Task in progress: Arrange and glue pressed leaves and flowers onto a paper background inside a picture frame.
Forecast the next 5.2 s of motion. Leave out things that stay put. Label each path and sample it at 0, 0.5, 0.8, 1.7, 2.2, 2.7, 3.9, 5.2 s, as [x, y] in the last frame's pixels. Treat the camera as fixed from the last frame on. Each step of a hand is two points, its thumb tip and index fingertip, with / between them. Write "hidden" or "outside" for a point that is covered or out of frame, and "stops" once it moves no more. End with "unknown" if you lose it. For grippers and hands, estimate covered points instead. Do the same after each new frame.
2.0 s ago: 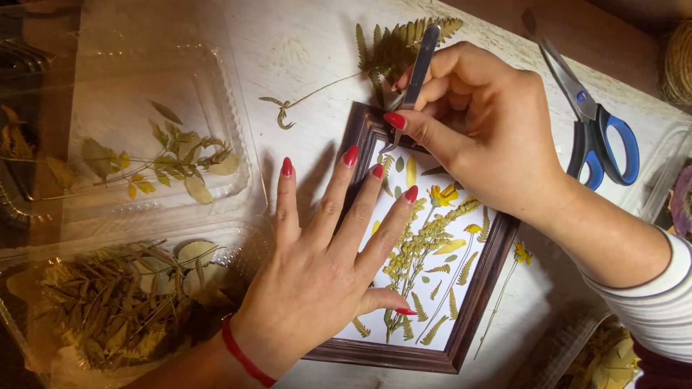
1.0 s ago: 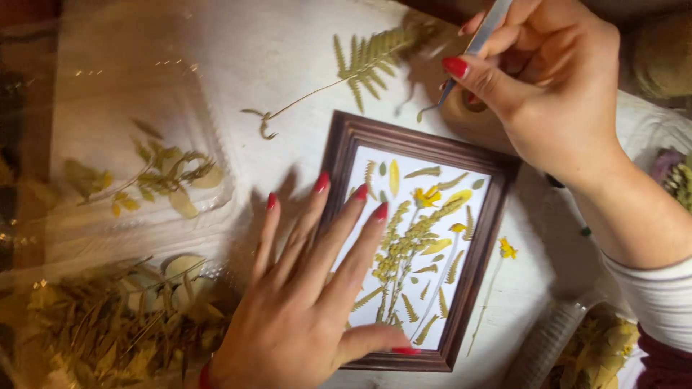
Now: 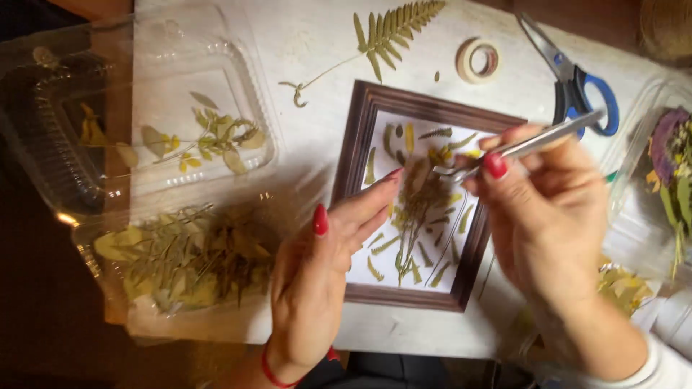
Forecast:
metal tweezers: [521, 146] [456, 189] [450, 187] [465, 187] [440, 183] [442, 187] [440, 79] [431, 84]
left hand: [316, 217]/[385, 188] [337, 214]/[400, 202] [336, 213]/[397, 201] [319, 212]/[380, 212] [320, 214]/[383, 214] [331, 219]/[384, 224] [382, 195]/[389, 149] [354, 151]/[386, 90]
right hand: [502, 161]/[506, 146] [453, 199]/[438, 182] [446, 199]/[433, 183] [456, 200]/[446, 189] [435, 196]/[425, 179] [436, 196]/[431, 189] [418, 103]/[438, 75] [409, 106]/[432, 79]

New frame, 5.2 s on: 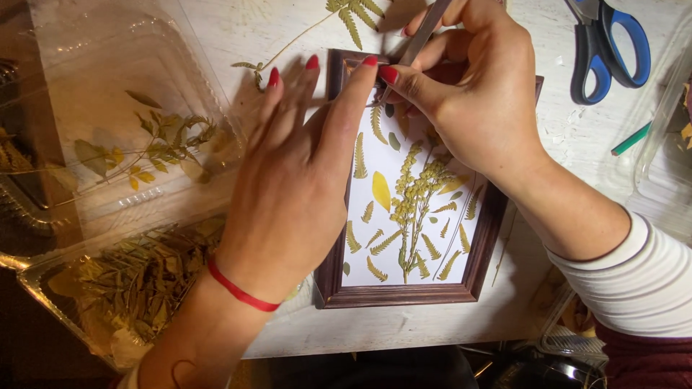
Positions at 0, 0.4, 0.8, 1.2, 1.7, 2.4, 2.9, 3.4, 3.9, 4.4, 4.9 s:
metal tweezers: [418, 41] [418, 41] [417, 41] [440, 45] [457, 49] [517, 10] outside outside [563, 12] [571, 10] [566, 34]
tiny green pressed leaf: [424, 14] [424, 14] [424, 14] [424, 14] [424, 14] [424, 14] [440, 12] [452, 11] [413, 51] [438, 120] [436, 139]
left hand: [327, 135]/[359, 55] [359, 108]/[377, 39] [363, 109]/[376, 41] [365, 109]/[379, 42] [311, 135]/[348, 80] [304, 144]/[329, 76] [387, 59]/[440, 4] [342, 28]/outside [358, 136]/[375, 118] [382, 115]/[441, 110] [406, 155]/[436, 103]
right hand: [392, 71]/[420, 34] [393, 66]/[420, 32] [393, 67]/[420, 29] [412, 81]/[445, 44] [423, 77]/[450, 47] [478, 33]/[516, 5] outside outside [487, 47]/outside [513, 55]/[561, 22] [517, 81]/[562, 41]

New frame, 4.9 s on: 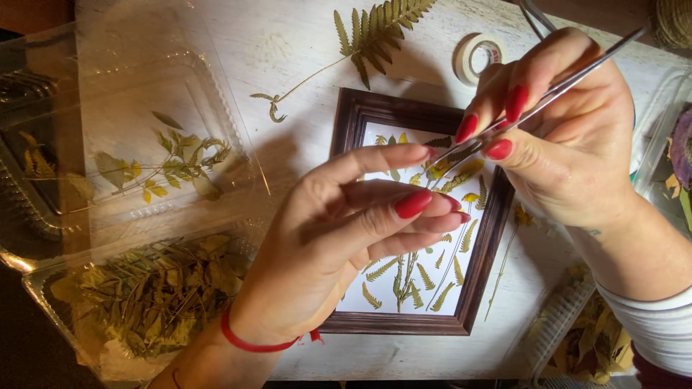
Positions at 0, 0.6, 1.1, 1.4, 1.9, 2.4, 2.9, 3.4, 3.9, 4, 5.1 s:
metal tweezers: [532, 108] [528, 138] [510, 115] [416, 84] [401, 91] [394, 99] [394, 102] [393, 103] [394, 111] [398, 108] [428, 213]
tiny green pressed leaf: [426, 189] [409, 201] [410, 176] [367, 147] [358, 156] [354, 155] [355, 157] [356, 156] [354, 158] [364, 150] [364, 150]
left hand: [402, 199]/[428, 156] [390, 217]/[383, 173] [374, 224]/[353, 173] [339, 211]/[339, 186] [348, 195]/[346, 172] [351, 196]/[354, 171] stops
right hand: [495, 142]/[530, 112] [490, 162]/[513, 138] [465, 140]/[487, 109] [400, 111]/[421, 64] [379, 124]/[399, 77] [374, 126]/[396, 87] [373, 130]/[393, 89] [375, 129]/[395, 93] [373, 136]/[392, 109] [375, 135]/[389, 101] [415, 210]/[445, 179]

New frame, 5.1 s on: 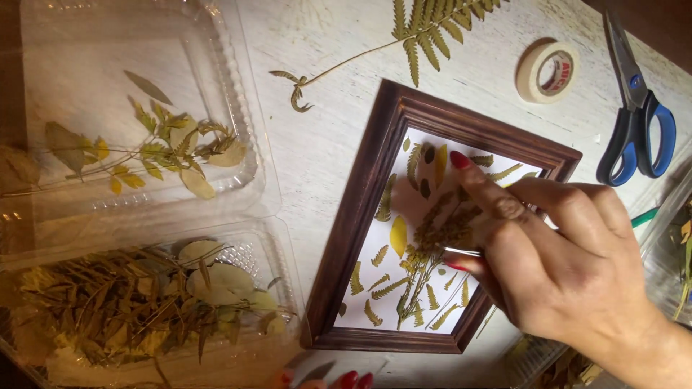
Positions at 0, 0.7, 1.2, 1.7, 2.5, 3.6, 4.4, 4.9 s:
metal tweezers: [476, 254] [591, 284] [551, 160] [504, 150] [507, 150] [577, 203] [666, 295] [682, 359]
right hand: [462, 249]/[501, 217] [635, 282]/[623, 254] [519, 180]/[513, 171] [456, 177]/[478, 164] [455, 172]/[471, 159] [541, 196]/[538, 201] [614, 296]/[589, 284] outside

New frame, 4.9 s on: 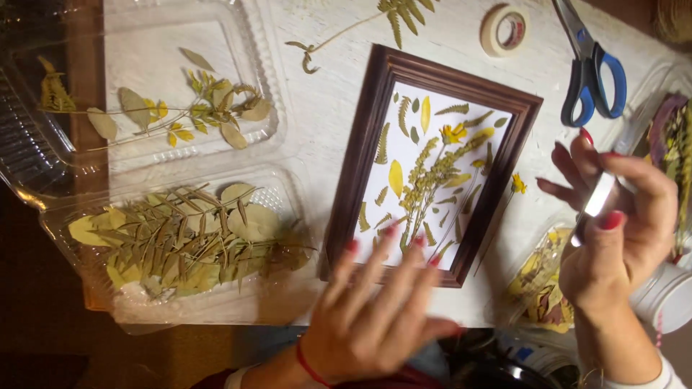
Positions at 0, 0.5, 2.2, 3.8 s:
metal tweezers: [595, 203] [573, 185] hidden hidden
roll of white tape: [504, 30] [504, 30] [482, 38] [404, 382]
left hand: [452, 332]/[437, 266] [434, 248]/[395, 170] [306, 262]/[308, 253] outside
right hand: [608, 202]/[618, 172] [545, 196]/[567, 163] [512, 54]/[517, 45] outside

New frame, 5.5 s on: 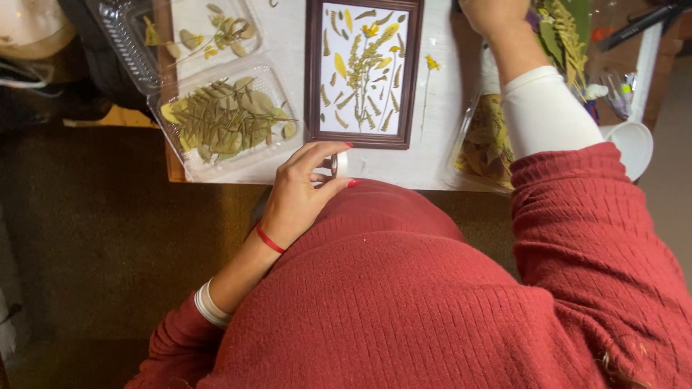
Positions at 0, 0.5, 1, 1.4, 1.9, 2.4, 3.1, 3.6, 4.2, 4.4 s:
roll of white tape: [339, 164] [320, 158] [304, 158] [339, 158] [348, 160] [349, 165] [363, 191] [365, 187] [355, 177] [357, 178]
blue and black scissors: hidden hidden hidden [449, 147] [444, 159] [438, 159] [397, 139] [398, 135] [455, 159] [454, 157]
left hand: [352, 180]/[348, 145] [333, 177]/[325, 140] [319, 174]/[310, 138] [351, 180]/[348, 143] [359, 179]/[354, 145] [360, 179]/[354, 152] [372, 207]/[365, 174] [368, 207]/[366, 169] [360, 194]/[360, 163] [362, 194]/[362, 164]

